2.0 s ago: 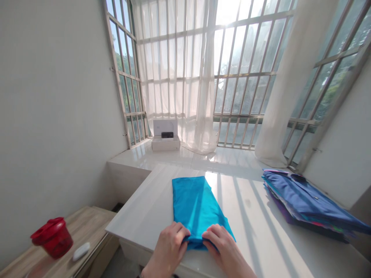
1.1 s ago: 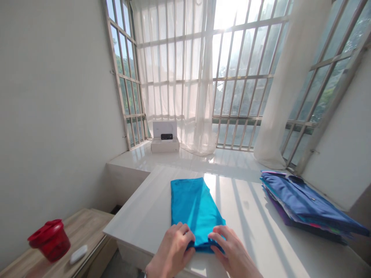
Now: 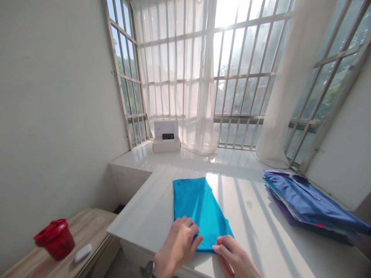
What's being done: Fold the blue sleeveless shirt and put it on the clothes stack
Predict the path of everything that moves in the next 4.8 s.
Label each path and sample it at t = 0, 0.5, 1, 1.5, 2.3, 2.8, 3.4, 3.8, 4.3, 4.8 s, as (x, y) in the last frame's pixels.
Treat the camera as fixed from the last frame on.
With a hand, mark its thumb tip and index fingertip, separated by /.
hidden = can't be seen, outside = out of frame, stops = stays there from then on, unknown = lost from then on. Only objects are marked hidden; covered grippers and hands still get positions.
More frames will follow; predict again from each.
turquoise blue sleeveless shirt: (198, 212) (196, 209) (203, 210) (212, 216) (217, 230) (216, 230) (218, 223) (218, 231) (219, 235) (216, 232)
left hand: (202, 236)/(200, 238) (209, 239)/(210, 219) (233, 245)/(222, 214) (199, 207)/(196, 194) (205, 219)/(198, 201) unknown
right hand: (221, 254)/(212, 254) (209, 230)/(204, 226) (217, 215)/(215, 207) (204, 222)/(213, 209) (223, 225)/(231, 211) (229, 227)/(240, 214) (235, 230)/(242, 211) (238, 234)/(247, 219) (251, 264)/(250, 241) (255, 212)/(250, 209)

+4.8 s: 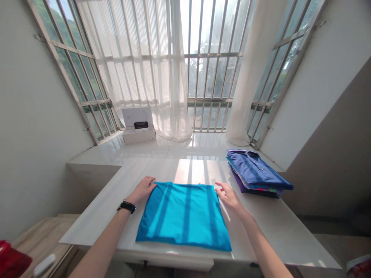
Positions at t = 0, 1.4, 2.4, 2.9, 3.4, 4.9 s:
left hand: (157, 183)/(157, 180) (159, 183)/(159, 181) (149, 213)/(150, 207) (150, 210)/(152, 209) (149, 208)/(153, 201) (180, 197)/(177, 183)
right hand: (216, 189)/(213, 186) (210, 188)/(216, 195) unknown

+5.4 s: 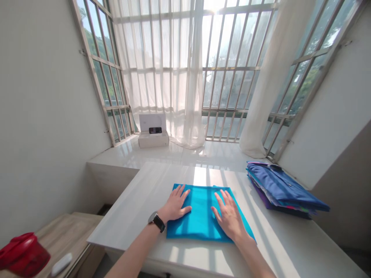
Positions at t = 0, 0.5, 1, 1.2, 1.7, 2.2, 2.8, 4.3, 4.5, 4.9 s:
turquoise blue sleeveless shirt: (204, 212) (201, 217) (204, 216) (204, 216) (203, 211) (212, 210) (203, 206) (205, 187) stops
left hand: (192, 207)/(190, 191) (190, 249)/(190, 224) (193, 255)/(195, 242) (191, 255)/(194, 242) (198, 201)/(191, 195) (216, 235)/(216, 212) (201, 250)/(203, 225) (190, 209)/(203, 202) (188, 208)/(199, 202) (193, 202)/(197, 201)
right hand: (211, 207)/(213, 194) (209, 225)/(204, 210) (203, 267)/(199, 239) (219, 231)/(216, 218) (210, 246)/(214, 238) (224, 234)/(219, 221) (209, 237)/(206, 218) (215, 214)/(209, 203) (220, 216)/(212, 205) (212, 213)/(207, 202)

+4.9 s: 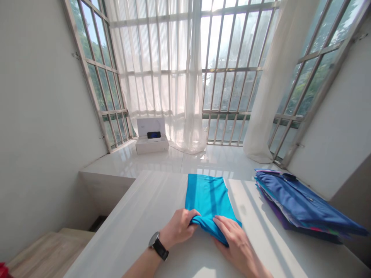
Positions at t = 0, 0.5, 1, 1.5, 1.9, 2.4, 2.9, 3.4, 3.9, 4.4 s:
turquoise blue sleeveless shirt: (209, 204) (209, 207) (209, 204) (210, 210) (211, 213) stops
left hand: (195, 223)/(201, 222) (191, 235)/(199, 229) (191, 219)/(191, 221) (191, 208)/(186, 218) (190, 215)/(190, 208) (195, 214)/(197, 215) (195, 212)/(194, 217) (197, 215)/(198, 217) (200, 214)/(198, 218) (194, 210)/(192, 217)
right hand: (219, 237)/(212, 221) (237, 246)/(221, 227) (235, 231)/(227, 224) (232, 219)/(232, 229) (230, 221)/(233, 226) (229, 222)/(231, 219) (230, 222)/(231, 221) (219, 220)/(216, 213) (222, 219)/(222, 225) (223, 215)/(229, 224)

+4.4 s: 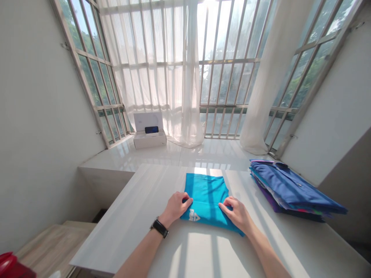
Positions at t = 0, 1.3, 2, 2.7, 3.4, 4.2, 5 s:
turquoise blue sleeveless shirt: (208, 201) (207, 200) (207, 200) (206, 196) (207, 197) (201, 206) (200, 196)
left hand: (191, 198)/(190, 205) (190, 196)/(190, 199) (187, 194)/(189, 194) (200, 207)/(200, 195) (201, 209)/(201, 195) (200, 212)/(198, 204) (184, 196)/(183, 198)
right hand: (219, 201)/(224, 210) (224, 199)/(225, 204) (223, 202)/(226, 205) (205, 218)/(206, 200) (204, 216)/(206, 200) (217, 205)/(214, 203) (214, 220)/(211, 221)

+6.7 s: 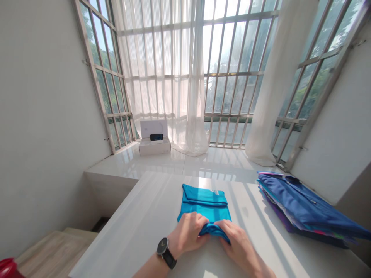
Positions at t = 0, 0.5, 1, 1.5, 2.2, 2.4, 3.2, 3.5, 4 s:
turquoise blue sleeveless shirt: (205, 210) (206, 207) (209, 213) (209, 212) (209, 214) stops
left hand: (207, 236)/(207, 229) (194, 219)/(195, 221) (191, 212)/(187, 218) (190, 210)/(187, 216) (192, 209)/(190, 213) (192, 209)/(190, 213) (190, 209)/(186, 214) (189, 211)/(186, 215) (197, 212)/(197, 211)
right hand: (223, 237)/(213, 228) (226, 224)/(222, 223) (227, 217)/(229, 220) (230, 216)/(236, 227) (229, 215)/(233, 224) (229, 216)/(232, 223) (230, 216)/(239, 230) (232, 219)/(239, 232) (219, 219)/(216, 215)

